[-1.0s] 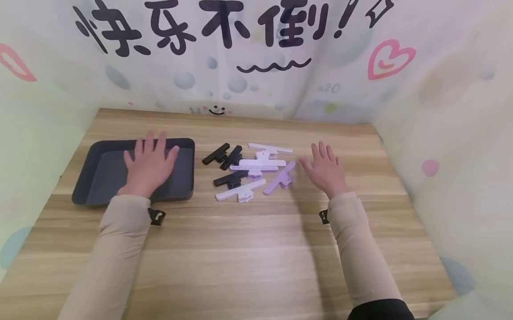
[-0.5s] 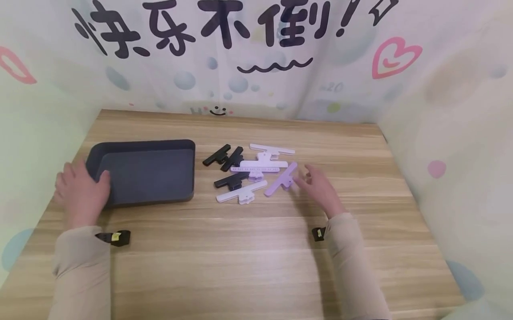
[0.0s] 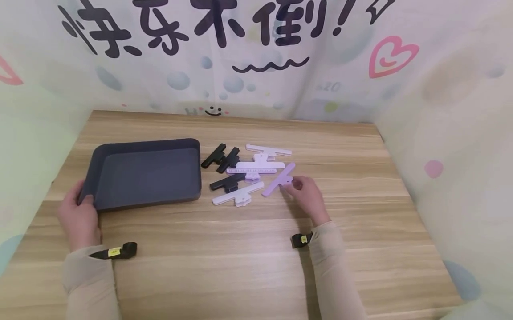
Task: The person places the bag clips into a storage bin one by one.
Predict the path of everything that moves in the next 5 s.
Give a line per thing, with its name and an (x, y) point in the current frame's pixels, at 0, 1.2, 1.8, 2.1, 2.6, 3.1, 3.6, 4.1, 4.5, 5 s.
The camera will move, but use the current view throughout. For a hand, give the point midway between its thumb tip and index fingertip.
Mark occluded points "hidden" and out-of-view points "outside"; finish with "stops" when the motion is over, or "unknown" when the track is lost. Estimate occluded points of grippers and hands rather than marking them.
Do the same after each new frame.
purple bag clip: (280, 180) (286, 157) (277, 149) (257, 149) (228, 155) (208, 164) (192, 174) (190, 177) (190, 181) (190, 184)
right hand: (286, 183) (290, 161) (278, 153) (261, 153) (233, 158) (213, 166) (199, 176) (194, 178) (192, 180) (192, 182)

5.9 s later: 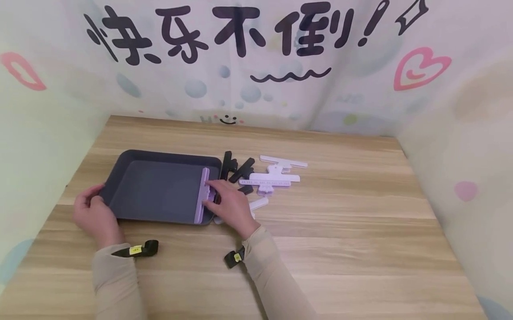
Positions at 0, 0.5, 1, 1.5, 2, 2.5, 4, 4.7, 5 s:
white bag clip: (284, 163) (284, 163) (284, 163) (284, 163) (284, 163) (284, 163) (284, 161) (300, 166) (298, 168)
right hand: (205, 192) (204, 191) (206, 192) (206, 193) (210, 190) (250, 173) (283, 169) (301, 171) (299, 171)

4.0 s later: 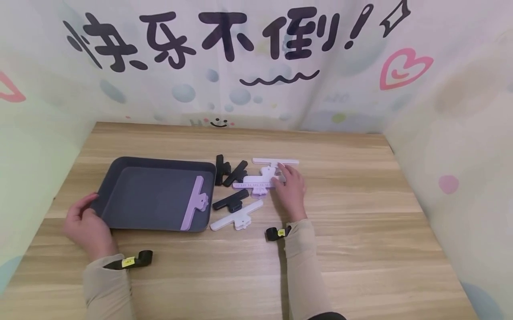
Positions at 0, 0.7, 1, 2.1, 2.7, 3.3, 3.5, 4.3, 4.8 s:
white bag clip: (276, 163) (291, 167) (290, 169) (297, 171) (303, 168) (287, 163) (277, 163) (232, 170) (200, 183)
right hand: (275, 170) (293, 172) (291, 172) (293, 173) (300, 171) (285, 167) (276, 167) (234, 174) (204, 188)

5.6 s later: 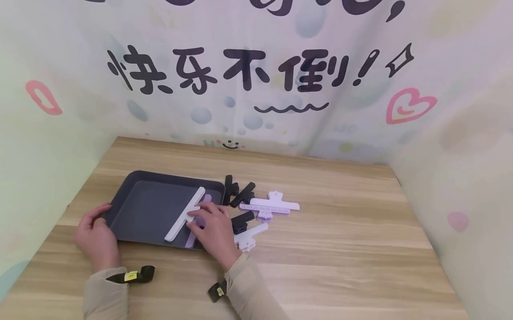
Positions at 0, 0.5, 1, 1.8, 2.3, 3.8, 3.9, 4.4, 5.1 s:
right hand: (187, 219) (187, 224) (187, 224) (187, 225) (189, 223) (275, 194) (275, 196) (280, 202) (287, 199)

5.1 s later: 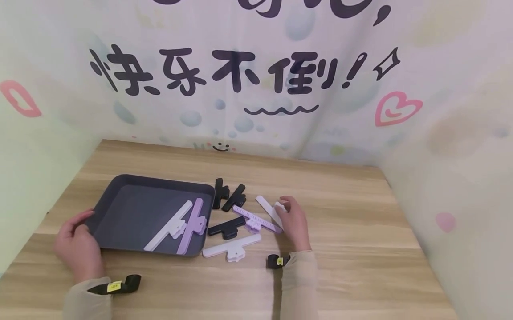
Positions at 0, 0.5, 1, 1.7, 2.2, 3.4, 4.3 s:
white bag clip: (272, 212) (279, 211) (284, 203) (276, 196) (259, 192) (201, 200) (178, 210)
right hand: (278, 202) (284, 200) (290, 195) (283, 194) (267, 192) (210, 199) (183, 216)

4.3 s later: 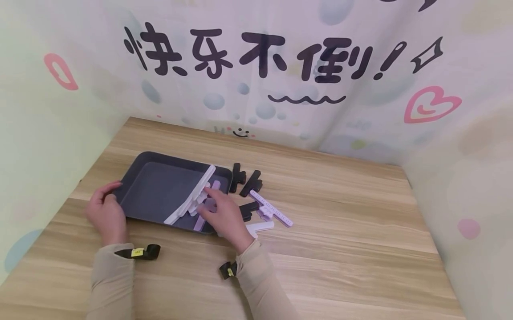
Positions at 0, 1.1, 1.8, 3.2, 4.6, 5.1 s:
white bag clip: (197, 191) (181, 198) (176, 195) stops
purple bag clip with ruler markings: (270, 209) (270, 209) (270, 209) hidden (269, 200) (273, 196)
right hand: (201, 197) (192, 210) (196, 205) (253, 187) (268, 204) (274, 199)

